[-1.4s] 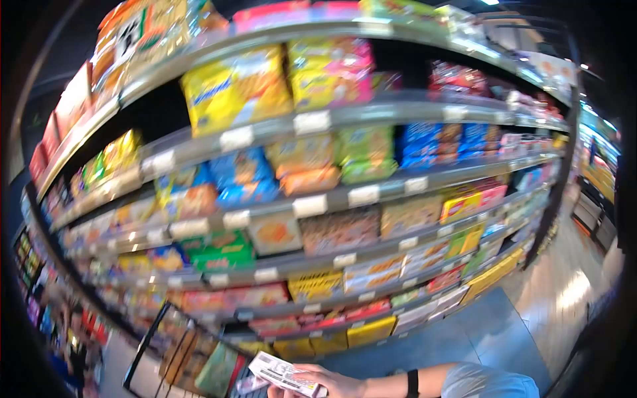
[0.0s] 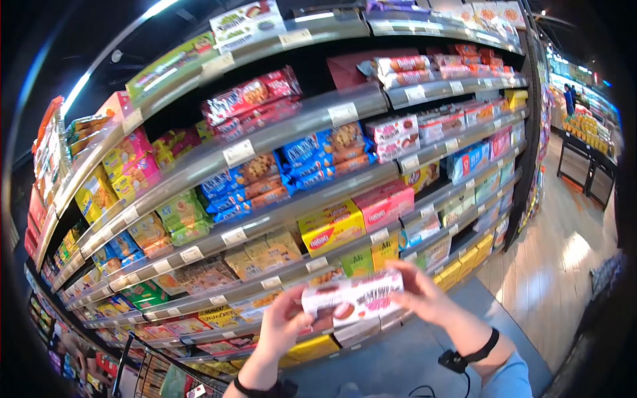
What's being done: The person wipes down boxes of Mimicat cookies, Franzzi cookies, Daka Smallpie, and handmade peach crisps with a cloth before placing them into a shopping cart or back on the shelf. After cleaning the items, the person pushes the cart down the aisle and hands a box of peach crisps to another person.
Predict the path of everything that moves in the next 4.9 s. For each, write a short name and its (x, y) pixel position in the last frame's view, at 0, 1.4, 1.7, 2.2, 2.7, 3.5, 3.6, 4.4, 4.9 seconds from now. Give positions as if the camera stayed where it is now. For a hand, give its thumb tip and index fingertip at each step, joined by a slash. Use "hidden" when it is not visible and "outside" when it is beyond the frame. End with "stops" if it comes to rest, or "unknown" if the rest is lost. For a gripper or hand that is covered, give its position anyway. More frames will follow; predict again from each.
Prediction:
white and pink Daka Smallpie box: (352, 300) (362, 159) (364, 150) (349, 81) (340, 84) (341, 89) stops
black Franzzi cookie pack: hidden (328, 16) (328, 16) (328, 16) (328, 16) (328, 16) (328, 16) (319, 12) outside
left hand: (313, 316)/(305, 287) (350, 163)/(333, 156) (335, 149)/(328, 142) (331, 108)/(323, 88) (344, 109)/(323, 82) (351, 112)/(335, 83) (352, 108)/(336, 78) (340, 99)/(328, 74) (348, 89)/(339, 67)
right hand: (391, 299)/(390, 264) (394, 149)/(385, 134) (395, 137)/(382, 131) (387, 82)/(381, 67) (365, 79)/(357, 68) (367, 57)/(364, 50) (364, 35)/(361, 28) (329, 10)/(321, 6) outside

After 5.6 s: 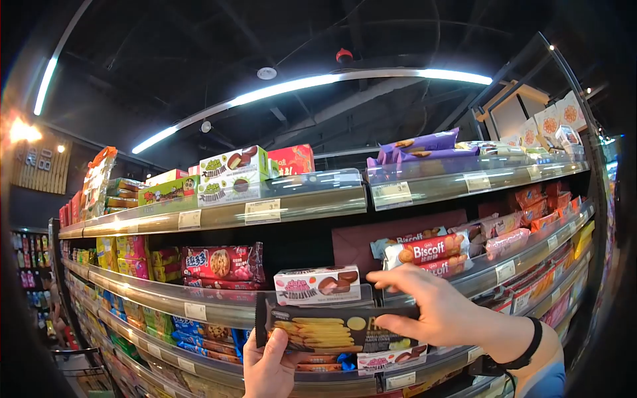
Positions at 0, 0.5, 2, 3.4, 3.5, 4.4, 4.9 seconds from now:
black Franzzi cookie pack: (336, 329) (379, 332) (381, 348) (273, 313) (274, 312) (274, 315) (272, 320)
black Franzzi cookie pack: hidden hidden hidden (298, 180) (296, 179) (294, 141) (299, 152)
left hand: (278, 330)/(285, 319) (320, 352)/(318, 333) (322, 371)/(319, 346) (232, 323)/(222, 303) (231, 323)/(222, 304) (233, 323)/(224, 304) (231, 328)/(221, 308)
right hand: (381, 324)/(376, 277) (442, 326)/(436, 303) (443, 336)/(440, 322) (294, 182)/(327, 172) (296, 179)/(325, 177) (316, 161)/(321, 140) (295, 167)/(315, 141)

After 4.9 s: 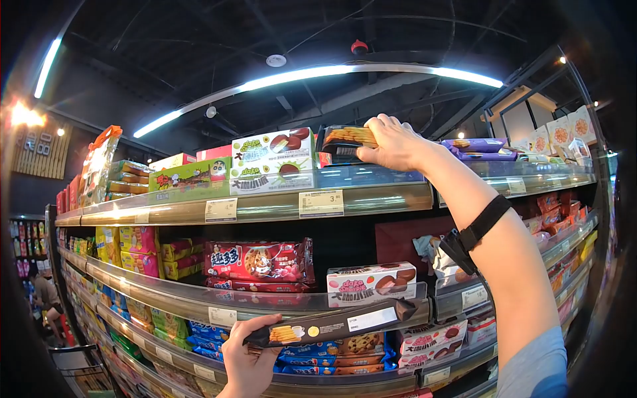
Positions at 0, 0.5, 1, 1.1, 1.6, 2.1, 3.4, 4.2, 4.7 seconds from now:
black Franzzi cookie pack: (330, 326) (329, 327) (325, 333) (325, 332) (348, 322) (336, 283) (375, 150) (373, 149) (377, 155)
black Franzzi cookie pack: (360, 139) (367, 127) (358, 167) (362, 173) (362, 173) (362, 173) hidden hidden hidden
left hand: (282, 341)/(271, 318) (279, 344)/(269, 322) (269, 350)/(262, 325) (270, 350)/(263, 325) (300, 338)/(286, 314) (294, 308)/(276, 283) (309, 230)/(298, 217) (308, 239)/(300, 228) (307, 244)/(298, 233)
right hand: (356, 156)/(372, 129) (355, 153)/(366, 112) (357, 164)/(366, 162) (354, 163)/(362, 168) (355, 161)/(359, 164) (382, 292)/(360, 235) (404, 136)/(405, 132) (403, 136)/(397, 132) (399, 132)/(392, 130)

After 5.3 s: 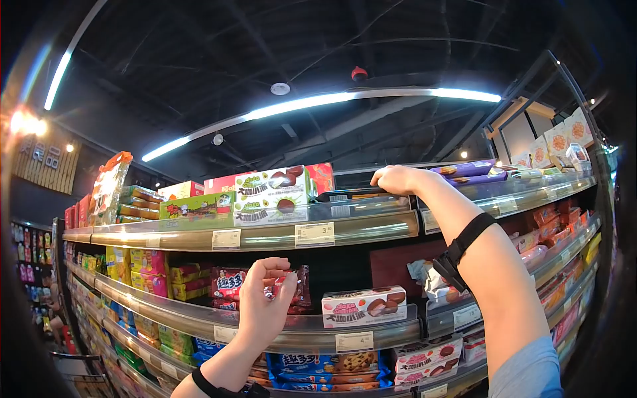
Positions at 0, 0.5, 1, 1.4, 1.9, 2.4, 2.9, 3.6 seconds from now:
black Franzzi cookie pack: (360, 196) (360, 181) (356, 158) (348, 157) (364, 181) (361, 186) (360, 190) (361, 197)
left hand: (292, 278)/(285, 266) (300, 281)/(294, 269) (300, 283)/(294, 272) (306, 283)/(299, 272) (301, 288)/(295, 276) (299, 290)/(293, 278) (295, 293)/(289, 281) (293, 297)/(286, 286)
right hand: (382, 185)/(375, 186) (376, 179)/(379, 165) (374, 162)/(380, 157) (367, 162)/(375, 152) (384, 173)/(380, 166) (380, 184)/(377, 175) (376, 186)/(375, 179) (377, 191)/(370, 184)

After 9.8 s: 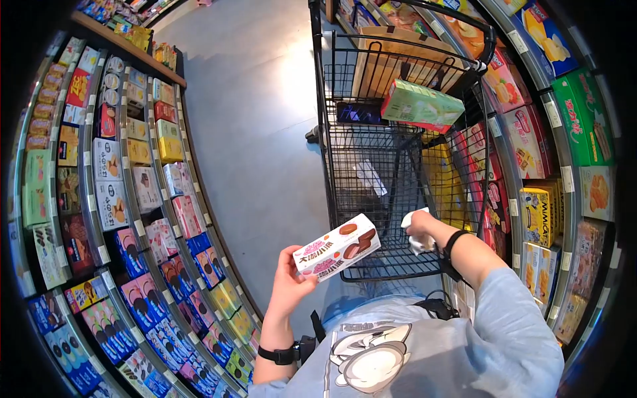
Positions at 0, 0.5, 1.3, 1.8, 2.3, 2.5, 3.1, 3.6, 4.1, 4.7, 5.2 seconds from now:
white and pink Daka Smallpie box: (336, 249) (416, 219) (495, 263) (482, 288) (461, 287) (447, 279) (506, 295) (517, 332) (512, 377) (510, 386) (520, 385)
white cloth: (418, 231) (395, 248) (523, 238) (514, 267) (469, 269) (453, 264) (499, 310) hidden hidden hidden hidden
left hand: (316, 276)/(303, 247) (394, 267)/(387, 233) (484, 282)/(478, 261) (468, 304)/(471, 286) (456, 332)/(455, 296) (457, 329)/(455, 291) (494, 284)/(493, 260) (513, 336)/(520, 320) (512, 378)/(522, 366) (513, 382)/(521, 375) (523, 380)/(531, 374)
right hand: (410, 235)/(412, 226) (410, 286)/(399, 257) (506, 283)/(534, 256) (496, 313)/(517, 302) (481, 268)/(474, 252) (463, 269)/(462, 245) (523, 313)/(521, 291) (520, 340)/(518, 324) (508, 384)/(514, 372) (503, 395)/(508, 386) (513, 394)/(518, 387)

